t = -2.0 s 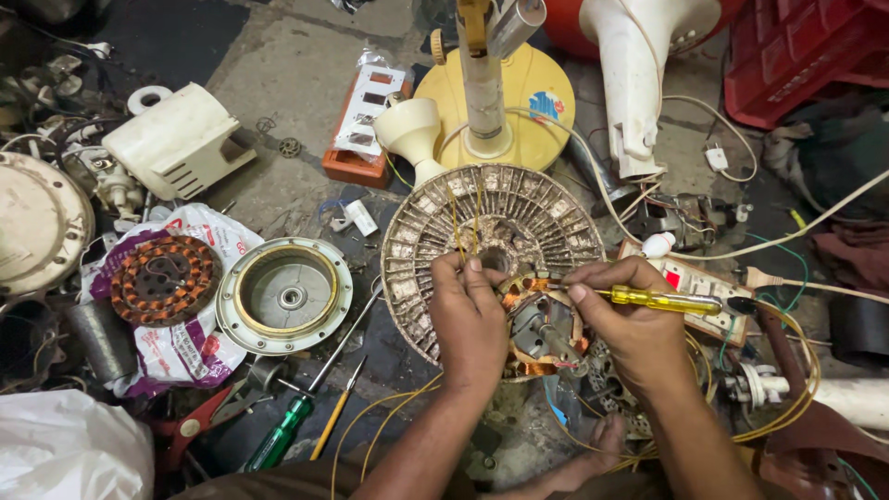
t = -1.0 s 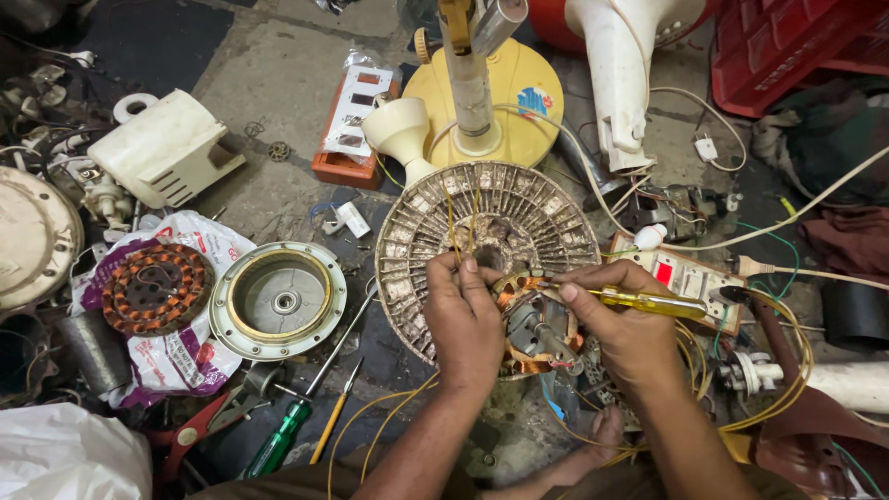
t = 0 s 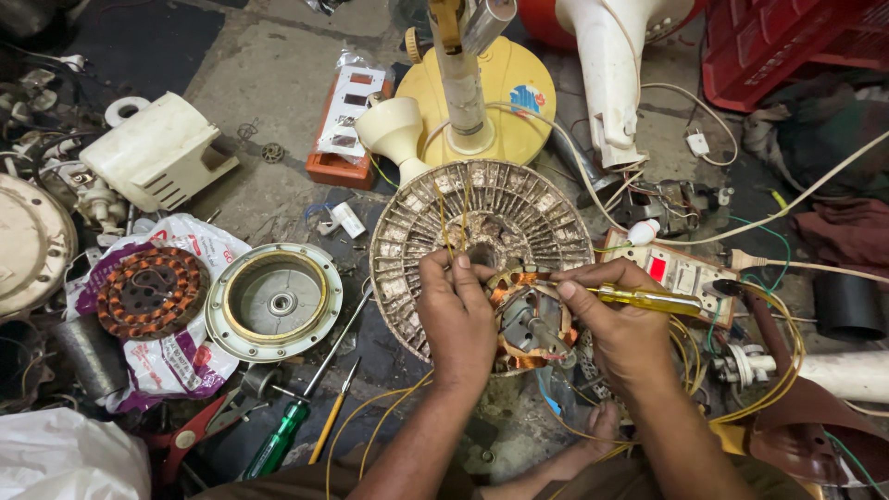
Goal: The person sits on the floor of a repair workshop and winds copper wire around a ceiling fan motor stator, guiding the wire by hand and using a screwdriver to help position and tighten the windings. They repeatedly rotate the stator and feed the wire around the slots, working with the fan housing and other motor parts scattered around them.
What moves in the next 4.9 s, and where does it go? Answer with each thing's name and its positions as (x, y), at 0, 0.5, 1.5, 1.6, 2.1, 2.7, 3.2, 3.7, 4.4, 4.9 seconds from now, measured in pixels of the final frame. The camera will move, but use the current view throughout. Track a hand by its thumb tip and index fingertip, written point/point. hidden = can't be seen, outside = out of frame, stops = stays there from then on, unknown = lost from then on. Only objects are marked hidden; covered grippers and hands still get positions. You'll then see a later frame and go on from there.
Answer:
yellow-handled tester screwdriver: (626, 296) (626, 294) (625, 297) (625, 298) (623, 294) (624, 293) (622, 294) (784, 291) (679, 405) (592, 436)
yellow wire leads: (403, 390) (405, 389) (405, 391) (404, 391) (405, 389) (406, 387) (406, 388) (373, 382) (517, 413) (462, 407)
left hand: (464, 259)/(465, 259) (467, 259)/(466, 259) (466, 260)/(467, 260) (466, 259)/(467, 261) (468, 258)/(468, 259) (468, 257)/(469, 258) (466, 257)/(467, 258) (428, 250)/(430, 250) (432, 326)/(440, 316) (454, 298)/(456, 282)
right hand: (568, 288)/(581, 281) (567, 286)/(581, 279) (569, 291)/(580, 285) (566, 292)/(581, 284) (566, 286)/(580, 279) (567, 285)/(581, 280) (564, 287)/(579, 282) (689, 275)/(697, 261) (630, 382)/(617, 363) (557, 416)/(541, 414)

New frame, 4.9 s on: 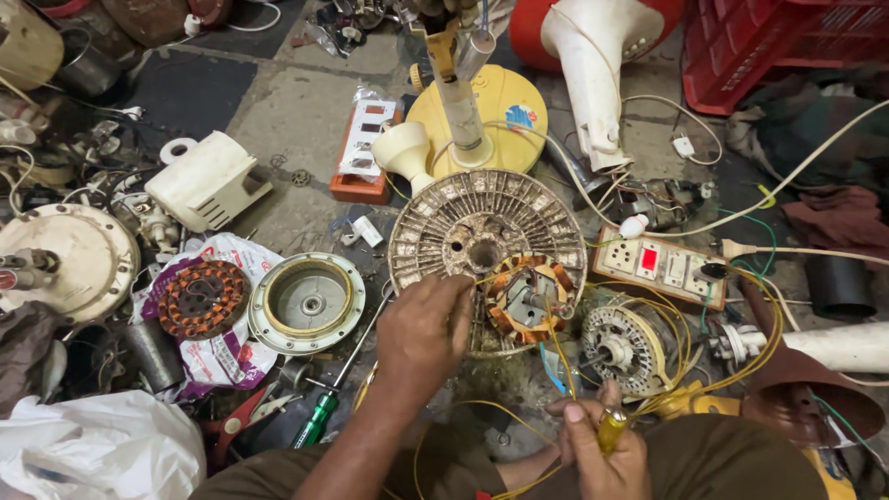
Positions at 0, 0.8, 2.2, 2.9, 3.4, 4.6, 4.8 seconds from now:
yellow-handled tester screwdriver: (608, 432) (601, 451) (633, 489) (634, 486) stops
left hand: (465, 297)/(466, 281) (461, 300)/(462, 283) (463, 306)/(467, 285) (465, 301)/(468, 284) (464, 302)/(466, 283) (443, 296)/(444, 280) (450, 301)/(452, 285)
right hand: (573, 414)/(558, 414) (567, 435)/(555, 445) (584, 452)/(573, 462) stops

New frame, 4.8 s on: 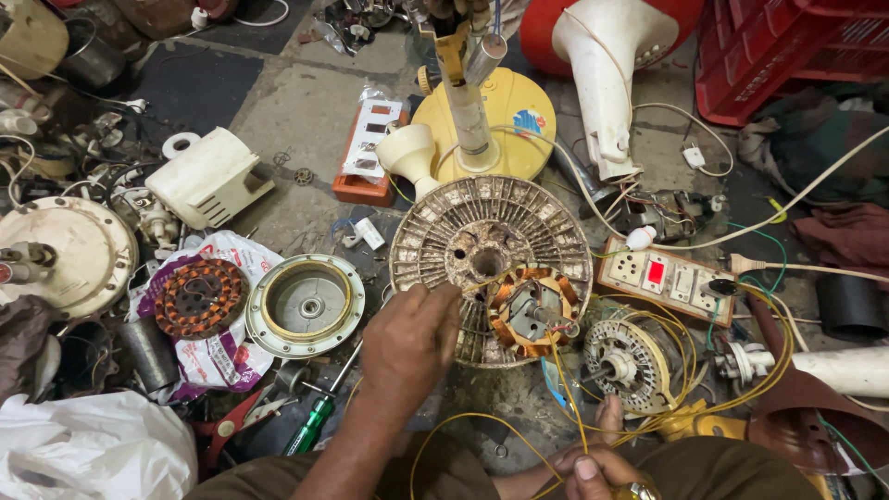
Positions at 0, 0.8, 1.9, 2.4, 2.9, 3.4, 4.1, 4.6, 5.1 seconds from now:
left hand: (450, 307)/(454, 291) (458, 309)/(459, 294) (458, 303)/(457, 288) (459, 306)/(457, 292) (461, 308)/(461, 293) (464, 307)/(463, 291) (476, 313)/(475, 293) stops
right hand: (582, 460)/(570, 471) (584, 463)/(573, 472) (588, 458)/(575, 467) (587, 458)/(574, 467) (591, 457)/(577, 467) (591, 455)/(577, 466) (599, 464)/(584, 463) (593, 451)/(581, 462) (593, 464)/(579, 472)

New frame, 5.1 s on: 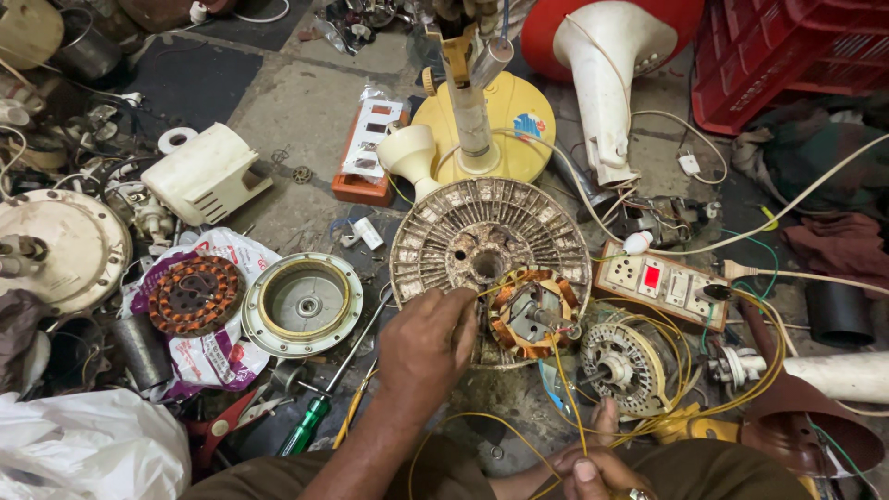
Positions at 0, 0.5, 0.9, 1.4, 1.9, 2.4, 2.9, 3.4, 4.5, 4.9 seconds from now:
yellow-handled tester screwdriver: (635, 494) (580, 449) (569, 434) (533, 422) (677, 337) (619, 292) (650, 304) (648, 304) (692, 267) (612, 289)
yellow wire leads: (471, 414) (467, 402) (461, 381) (425, 361) (398, 408) (387, 397) stops
left hand: (471, 311)/(470, 293) (410, 281)/(406, 267) (424, 382)/(431, 370) (493, 372)/(497, 368) (335, 304)/(341, 305) (326, 332)/(334, 331) (315, 341)/(327, 338) (319, 341)/(328, 335) (309, 352)/(321, 343) (311, 353)/(323, 343)
right hand: (585, 466)/(571, 475) (548, 430)/(539, 435) (539, 416)/(530, 425) (516, 414)/(519, 417) (638, 325)/(640, 313) (584, 310)/(580, 290) (612, 317)/(610, 304) (604, 315)/(605, 304) (643, 270)/(640, 261) (582, 293)/(569, 282)

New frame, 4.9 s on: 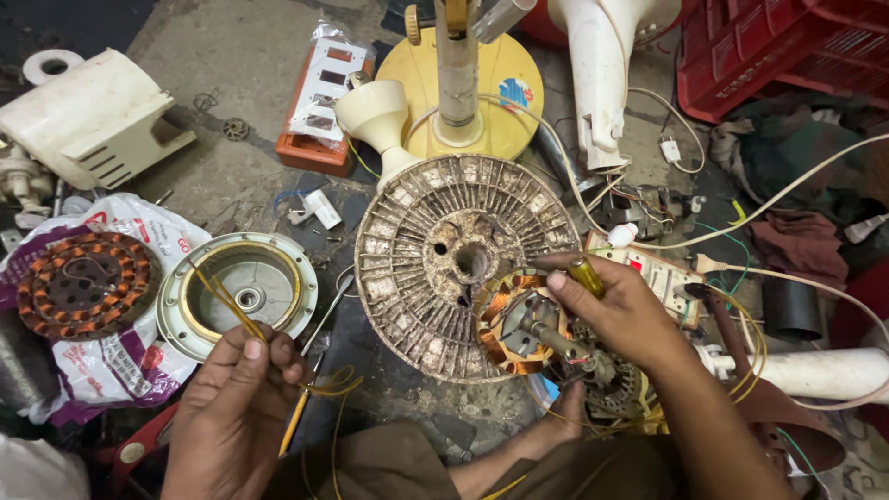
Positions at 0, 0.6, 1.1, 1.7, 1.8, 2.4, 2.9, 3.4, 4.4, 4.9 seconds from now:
yellow-handled tester screwdriver: (585, 278) (622, 267) (620, 270) (627, 270) (630, 271) (633, 283) (619, 280) (643, 272) (615, 296) (674, 245)
left hand: (251, 347)/(266, 336) (268, 338)/(281, 334) (272, 338)/(286, 333) (272, 341)/(283, 337) (273, 340)/(284, 338) (272, 342)/(286, 337) (274, 341)/(285, 339) (272, 343)/(287, 338) (271, 343)/(285, 336) (268, 323)/(291, 316)
right hand: (555, 281)/(540, 267) (578, 264)/(576, 258) (573, 273)/(574, 262) (581, 269)/(580, 261) (580, 269)/(580, 263) (583, 281)/(578, 271) (575, 280)/(575, 271) (594, 267)/(592, 258) (579, 304)/(567, 297) (709, 211)/(651, 219)

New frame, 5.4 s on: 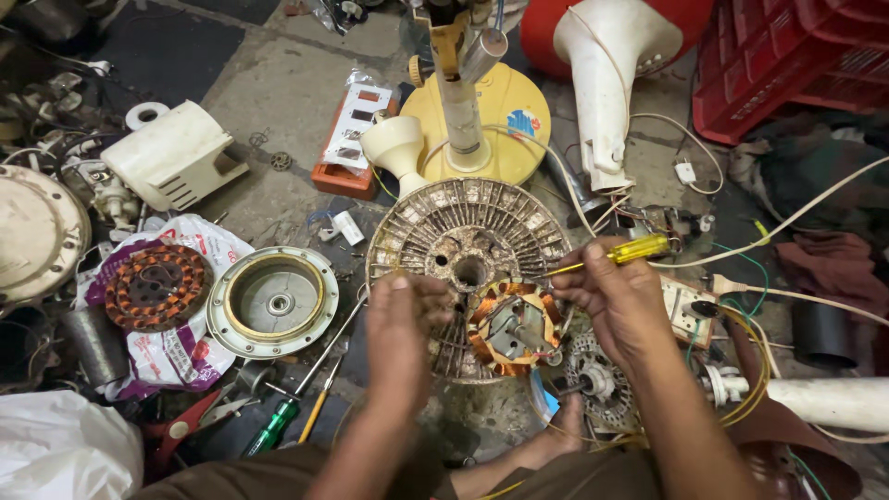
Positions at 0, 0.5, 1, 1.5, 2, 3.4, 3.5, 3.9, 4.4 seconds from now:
yellow-handled tester screwdriver: (615, 256) (603, 278) (592, 301) (595, 306) (595, 299) (574, 296) (581, 297) (571, 296) (581, 294)
yellow wire leads: (347, 410) (368, 390) (357, 387) (355, 377) (356, 374) (349, 371) stops
left hand: (400, 280)/(421, 286) (434, 274)/(442, 274) (425, 262)/(430, 263) (427, 254)/(431, 257) (431, 252)/(433, 252) (424, 250)/(422, 252) stops
right hand: (594, 251)/(584, 254) (568, 274)/(575, 268) (547, 303)/(563, 288) (546, 292)/(562, 290) (547, 288)/(555, 282) (528, 288)/(537, 281) (532, 287)/(539, 279) (526, 286)/(536, 280) (540, 280)/(550, 275)

